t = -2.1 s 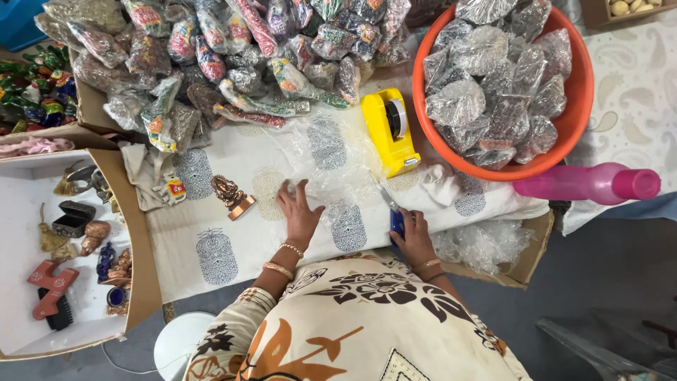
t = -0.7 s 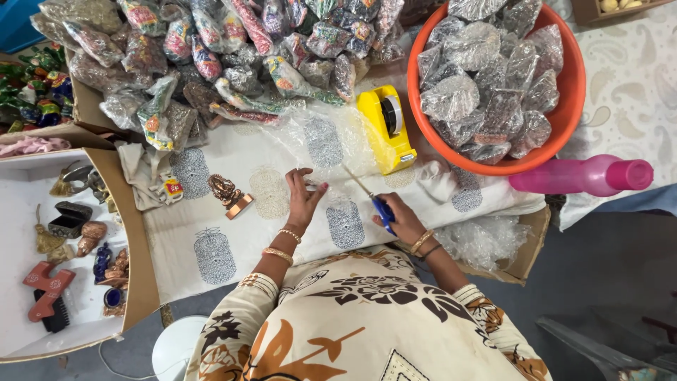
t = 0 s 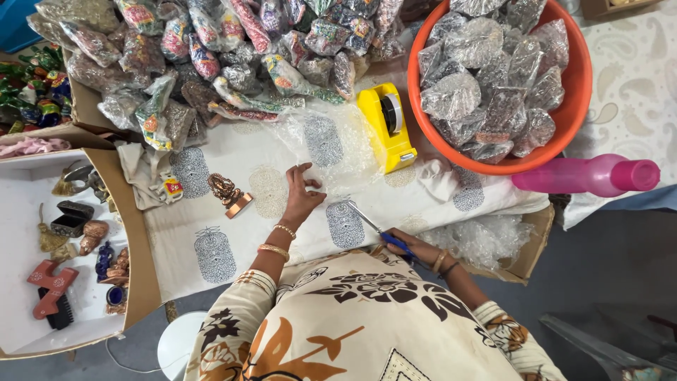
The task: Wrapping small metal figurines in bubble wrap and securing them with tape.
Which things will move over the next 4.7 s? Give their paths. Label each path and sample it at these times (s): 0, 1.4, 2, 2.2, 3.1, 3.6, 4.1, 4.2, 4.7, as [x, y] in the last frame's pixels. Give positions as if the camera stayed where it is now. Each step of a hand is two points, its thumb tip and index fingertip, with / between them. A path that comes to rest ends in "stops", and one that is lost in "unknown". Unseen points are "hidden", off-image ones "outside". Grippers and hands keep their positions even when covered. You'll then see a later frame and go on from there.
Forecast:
blue-handled scissors: [381, 233] [373, 224] [365, 221] [362, 219] [356, 214] [354, 214] [351, 212] stops
right hand: [385, 248]/[381, 241] [375, 236]/[371, 233] [368, 232]/[365, 232] [366, 232]/[364, 231] [359, 226]/[356, 227] [357, 225]/[356, 227] [355, 224]/[353, 224] [353, 221]/[350, 218] [353, 223]/[351, 218]

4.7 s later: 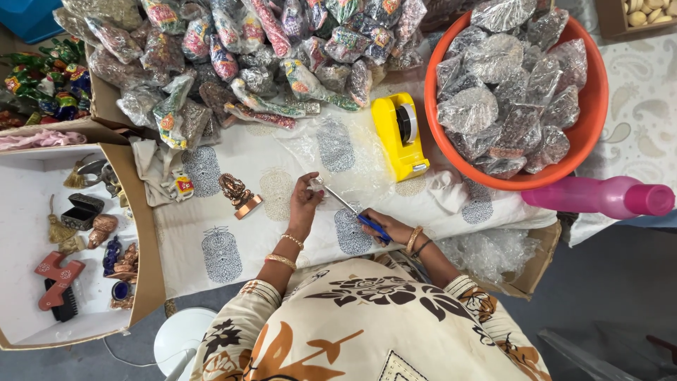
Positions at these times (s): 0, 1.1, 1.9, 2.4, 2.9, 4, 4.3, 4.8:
blue-handled scissors: [358, 215] [357, 213] [357, 214] [350, 210] [344, 206] [337, 201] stops
left hand: [323, 195]/[318, 175] [318, 198]/[314, 175] [321, 196]/[310, 172] [323, 199]/[305, 168] [322, 200]/[303, 168] [318, 196]/[293, 164] [309, 184]/[292, 167] [296, 182]/[289, 169]
right hand: [361, 228]/[359, 224] [360, 225]/[354, 224] [360, 229]/[359, 223] [352, 223]/[352, 218] [346, 218]/[346, 216] [341, 215]/[341, 209] [348, 207]/[340, 204] [337, 213]/[337, 207]

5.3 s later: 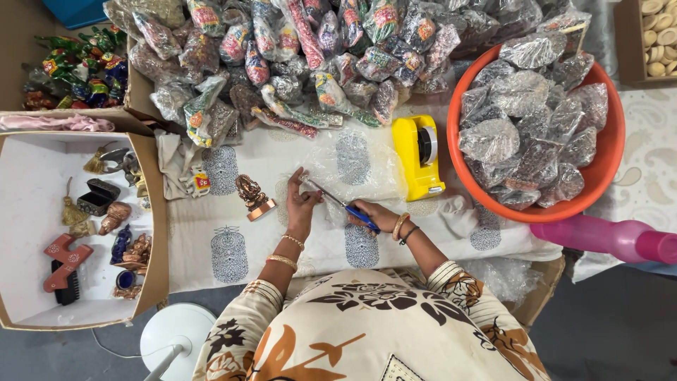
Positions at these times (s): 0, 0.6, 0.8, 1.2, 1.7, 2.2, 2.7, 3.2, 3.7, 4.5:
blue-handled scissors: [346, 206] [340, 203] [338, 202] [336, 198] [332, 195] [356, 207] [376, 215] [391, 214] stops
small bubble wrap scrap: hidden hidden hidden hidden [332, 212] [326, 219] [337, 224] [394, 234] [462, 268] hidden
left hand: [320, 194]/[302, 169] [323, 200]/[297, 167] [325, 200]/[295, 168] [324, 204]/[289, 166] [324, 205]/[287, 168] [314, 219]/[304, 203] [336, 223]/[336, 217] [389, 243]/[401, 237] [363, 203]/[366, 185] [354, 219]/[356, 202]
right hand: [351, 216]/[349, 214] [342, 216]/[343, 208] [341, 217]/[344, 210] [339, 212]/[344, 203] [334, 209]/[341, 201] [358, 221]/[360, 205] [394, 234]/[387, 207] [389, 240]/[383, 230] [459, 266]/[465, 263] [414, 258]/[420, 246]

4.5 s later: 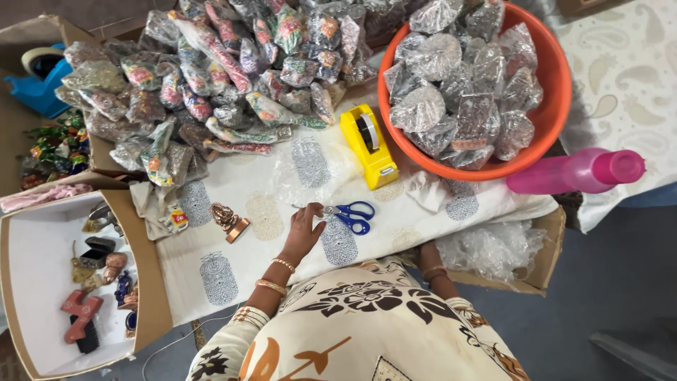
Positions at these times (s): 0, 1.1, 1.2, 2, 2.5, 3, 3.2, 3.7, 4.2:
blue-handled scissors: [340, 212] [348, 216] [368, 217] [398, 224] stops
clear bubble wrap sheet: [311, 173] [323, 179] [322, 180] [333, 214] [327, 215] [320, 210] [308, 205] [311, 205] [317, 213]
left hand: [325, 225]/[322, 208] [309, 225]/[306, 203] [308, 225]/[305, 206] [305, 223]/[300, 218] [298, 226]/[305, 216] [284, 205]/[293, 204] [276, 181]/[287, 180] [317, 234]/[320, 209] [292, 214]/[301, 206]
right hand: [408, 250]/[414, 237] [358, 229]/[361, 206] [373, 229]/[376, 211] [364, 230]/[378, 215] [346, 188]/[349, 180] [343, 179]/[342, 172] [331, 198]/[337, 183] [327, 178]/[336, 163] [360, 199]/[363, 200]

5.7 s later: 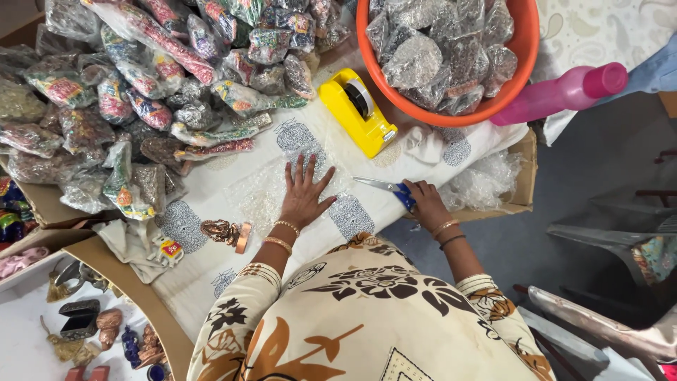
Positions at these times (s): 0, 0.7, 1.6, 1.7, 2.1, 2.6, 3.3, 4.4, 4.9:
blue-handled scissors: [391, 188] [385, 236] [371, 225] [370, 224] [370, 224] [369, 220] [371, 221] [363, 209] [359, 203]
right hand: [409, 214]/[404, 181] [392, 247]/[390, 242] [385, 245]/[378, 240] [382, 241]/[375, 236] [378, 232]/[371, 231] [371, 234]/[372, 228] [374, 235]/[371, 231] [363, 222]/[366, 218] [360, 217]/[365, 213]

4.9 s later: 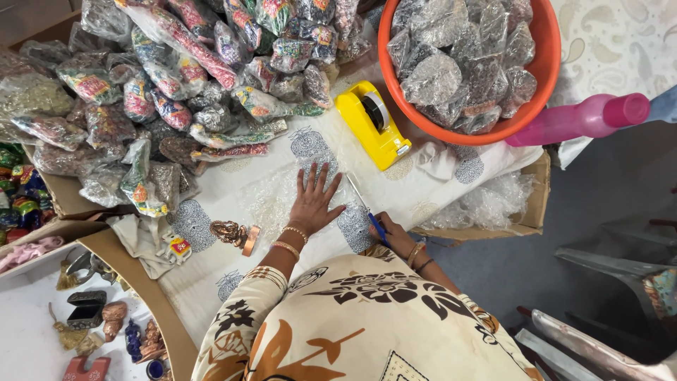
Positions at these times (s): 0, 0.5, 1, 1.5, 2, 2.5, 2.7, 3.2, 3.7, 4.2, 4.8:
blue-handled scissors: [369, 213] [367, 206] [364, 199] [361, 188] [358, 180] [367, 189] stops
clear bubble wrap sheet: [301, 195] [301, 195] [301, 195] [301, 195] [301, 195] [301, 195] [301, 195] [289, 203] [268, 229] [248, 227] [237, 227]
bubble wrap offcut strip: hidden hidden hidden hidden hidden [355, 153] [357, 156] [416, 175] hidden hidden hidden
left hand: [346, 207]/[340, 173] [346, 208]/[340, 173] [347, 208]/[340, 173] [347, 207]/[339, 173] [347, 206]/[339, 172] [348, 206]/[338, 172] [346, 205]/[336, 172] [315, 196]/[315, 188] [284, 223]/[288, 221] [284, 257]/[278, 240] [270, 247]/[270, 238]
right hand: [370, 227]/[375, 224] [366, 222]/[372, 217] [362, 214]/[370, 208] [359, 203]/[367, 200] [357, 192]/[366, 190] [375, 212]/[379, 186] [372, 177]/[371, 166] [413, 185]/[417, 183] [417, 226]/[417, 220] [412, 225]/[414, 214] [405, 220]/[413, 207]

